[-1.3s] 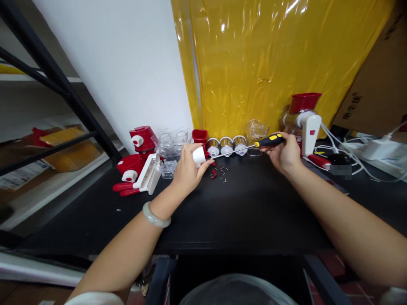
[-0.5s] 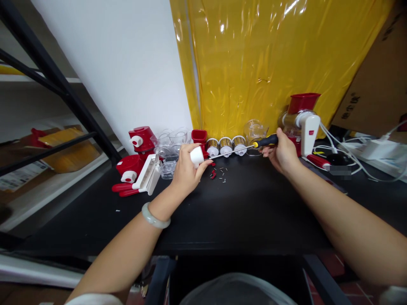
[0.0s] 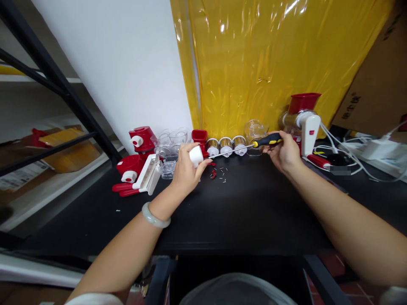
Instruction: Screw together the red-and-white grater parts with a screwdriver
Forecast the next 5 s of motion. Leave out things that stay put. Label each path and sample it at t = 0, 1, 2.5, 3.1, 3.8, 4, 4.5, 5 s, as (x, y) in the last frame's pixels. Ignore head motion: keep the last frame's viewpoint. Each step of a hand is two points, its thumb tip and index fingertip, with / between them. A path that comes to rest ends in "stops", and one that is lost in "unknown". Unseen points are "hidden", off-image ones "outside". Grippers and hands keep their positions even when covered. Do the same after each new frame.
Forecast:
white crank handle with red grip: (196, 158) (198, 171) (198, 182) stops
left hand: (210, 161)/(197, 144) (208, 158)/(197, 145) (207, 157)/(202, 153) stops
right hand: (280, 129)/(273, 134) (276, 132)/(272, 135) (272, 131)/(270, 138) (277, 132)/(270, 137) (274, 130)/(271, 137) (280, 127)/(271, 137) (276, 133)/(270, 136) (271, 131)/(270, 136)

